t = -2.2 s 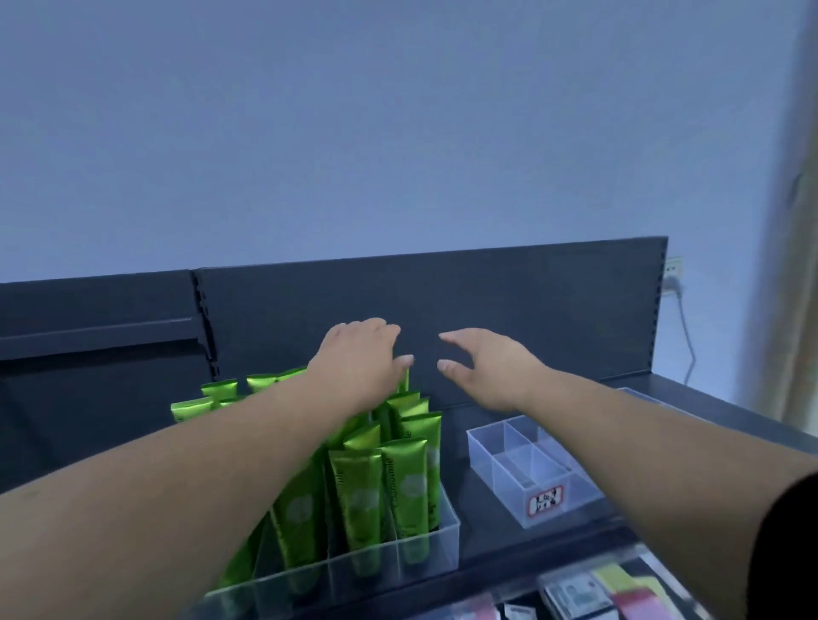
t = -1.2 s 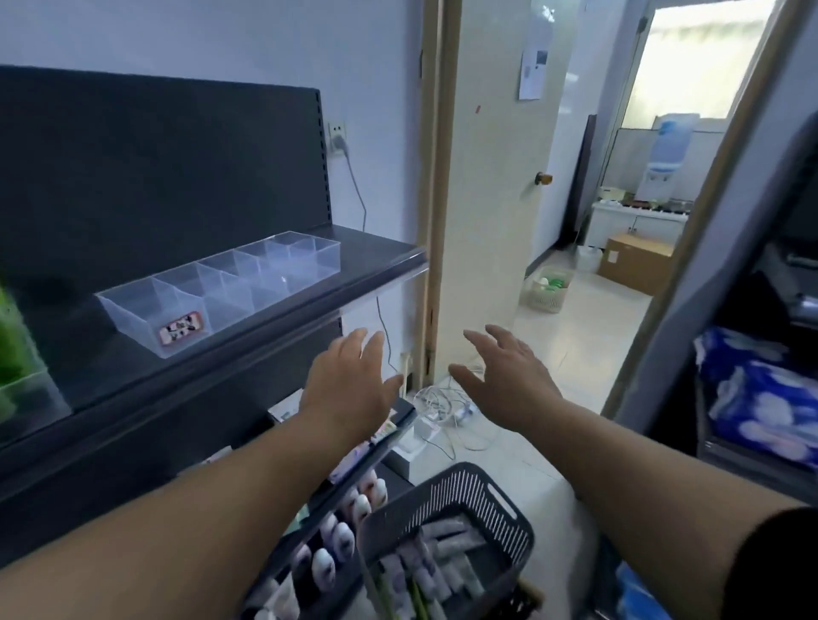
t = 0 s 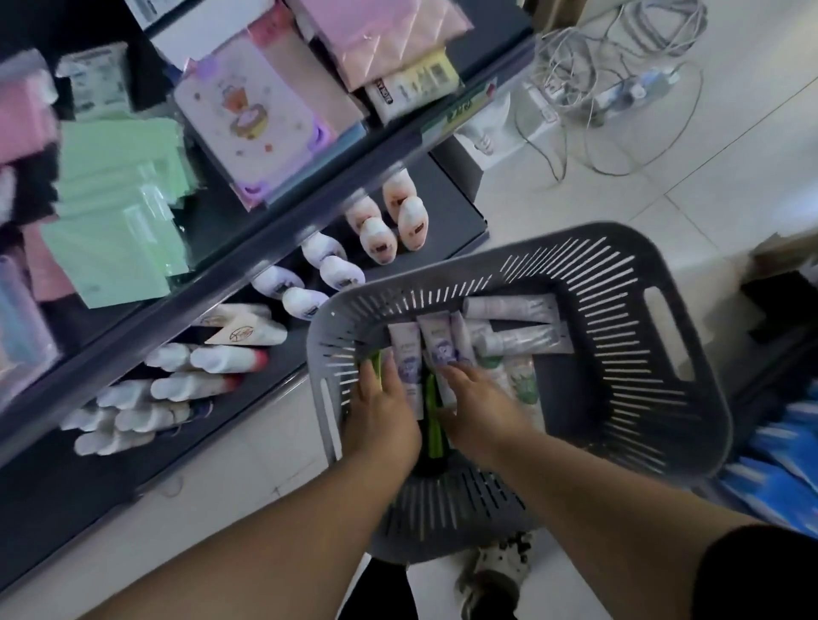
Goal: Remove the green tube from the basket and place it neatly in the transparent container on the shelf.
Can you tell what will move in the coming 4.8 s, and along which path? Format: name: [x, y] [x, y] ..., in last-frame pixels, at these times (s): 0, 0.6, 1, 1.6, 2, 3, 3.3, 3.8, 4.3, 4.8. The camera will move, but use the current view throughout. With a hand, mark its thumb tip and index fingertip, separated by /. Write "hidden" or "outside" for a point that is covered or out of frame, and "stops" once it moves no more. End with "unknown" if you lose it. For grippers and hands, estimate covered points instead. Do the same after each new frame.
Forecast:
green tube with black cap: [377, 367] [376, 368] [375, 368] [422, 362] [425, 304] hidden hidden hidden hidden hidden
green tube with black cap: [433, 419] [433, 440] [434, 417] [462, 385] [510, 322] hidden hidden hidden hidden hidden
left hand: [401, 408]/[380, 345] [398, 395]/[377, 351] [408, 393]/[387, 350] [432, 386]/[420, 305] [461, 296]/[366, 173] unknown
right hand: [434, 403]/[436, 355] [434, 380]/[426, 383] [435, 373]/[434, 379] [487, 362]/[483, 362] [562, 287]/[587, 283] unknown

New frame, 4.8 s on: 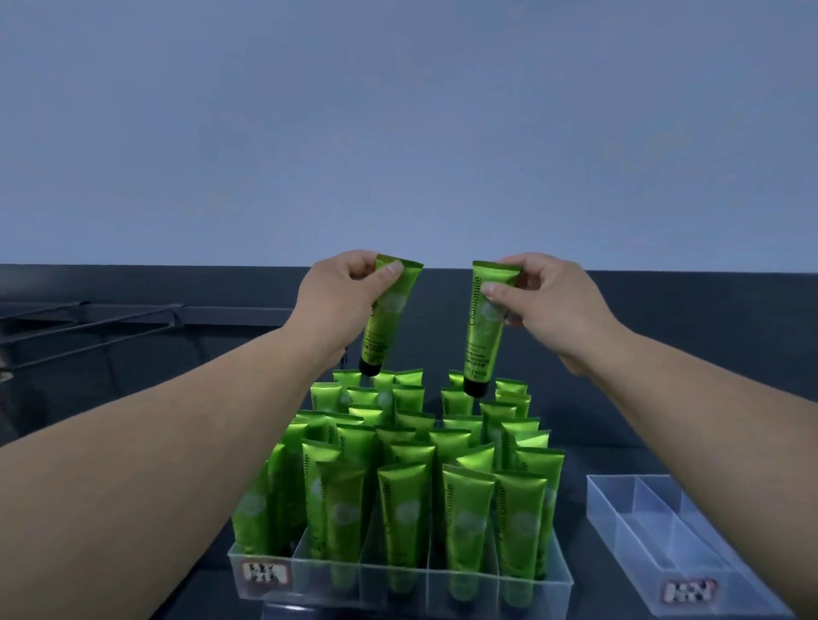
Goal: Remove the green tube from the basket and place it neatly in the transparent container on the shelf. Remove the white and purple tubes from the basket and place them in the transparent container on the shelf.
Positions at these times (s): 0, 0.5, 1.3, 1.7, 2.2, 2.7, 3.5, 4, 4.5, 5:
green tube with black cap: [387, 313] [407, 369] [402, 406] [405, 413] [406, 410] [399, 408] hidden hidden hidden hidden
green tube with black cap: [486, 327] [455, 366] [452, 408] [456, 412] [456, 413] [456, 412] hidden hidden hidden hidden
left hand: [396, 263]/[402, 269] [413, 330]/[412, 334] [407, 388]/[405, 388] [410, 409]/[409, 398] [408, 412]/[419, 393] [414, 393]/[420, 375] outside/[799, 536] unknown
right hand: [484, 287]/[487, 266] [450, 339]/[451, 328] [448, 406]/[450, 394] [451, 412]/[453, 396] [450, 414]/[448, 396] [463, 399]/[462, 380] outside unknown

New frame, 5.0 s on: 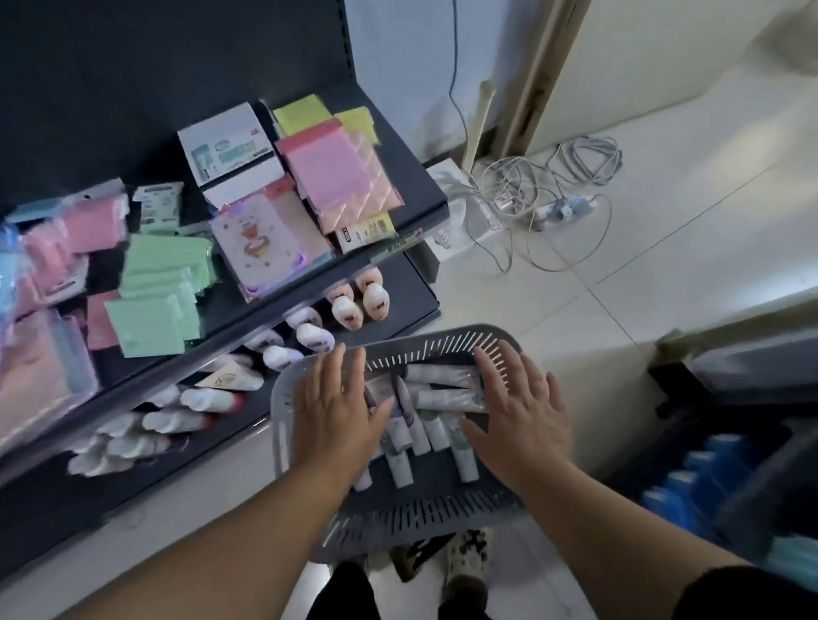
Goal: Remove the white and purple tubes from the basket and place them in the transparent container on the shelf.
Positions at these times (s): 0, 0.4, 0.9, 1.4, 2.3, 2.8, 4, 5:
left hand: [392, 389]/[355, 339] [407, 429]/[388, 390] [410, 425]/[386, 389] [394, 434]/[378, 415] unknown
right hand: [458, 404]/[481, 337] [449, 436]/[452, 385] [452, 413]/[448, 388] [445, 398]/[441, 389] unknown

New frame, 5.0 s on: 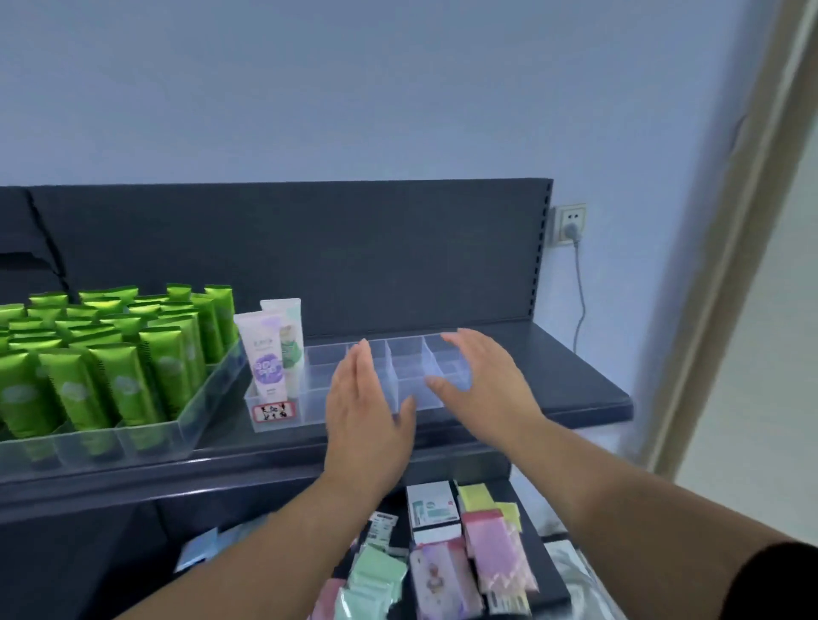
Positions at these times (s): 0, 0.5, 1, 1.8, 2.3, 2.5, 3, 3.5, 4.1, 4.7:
white tube with purple label: outside outside outside outside outside outside outside [538, 565] [420, 438] [304, 302]
white tube with green label: outside outside outside outside outside outside outside [603, 589] [510, 435] [374, 305]
left hand: [410, 384]/[354, 333] [580, 598]/[533, 527] outside outside outside outside outside [549, 578]/[542, 523] [437, 410]/[404, 367] [306, 264]/[295, 249]
right hand: [429, 373]/[442, 328] outside/[667, 581] outside outside outside outside outside [592, 565]/[586, 562] [501, 414]/[491, 396] [365, 290]/[368, 272]

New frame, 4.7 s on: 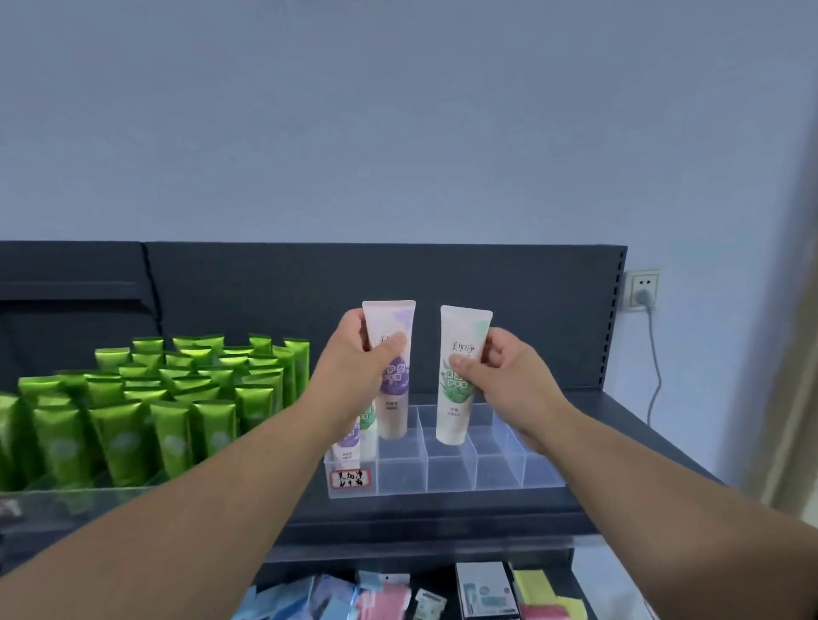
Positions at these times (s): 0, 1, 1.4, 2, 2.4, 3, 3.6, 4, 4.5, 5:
white tube with purple label: [391, 368] [386, 425] stops
white tube with green label: [459, 375] [413, 376] [411, 383] [399, 391] stops
left hand: [400, 333]/[388, 317] [397, 375]/[390, 379] [399, 376]/[394, 377] [489, 415]/[471, 370] outside/[624, 547] outside outside outside outside outside
right hand: [453, 360]/[455, 342] [406, 383]/[404, 364] [408, 386]/[404, 371] [521, 426]/[531, 385] outside/[740, 578] outside outside outside outside outside

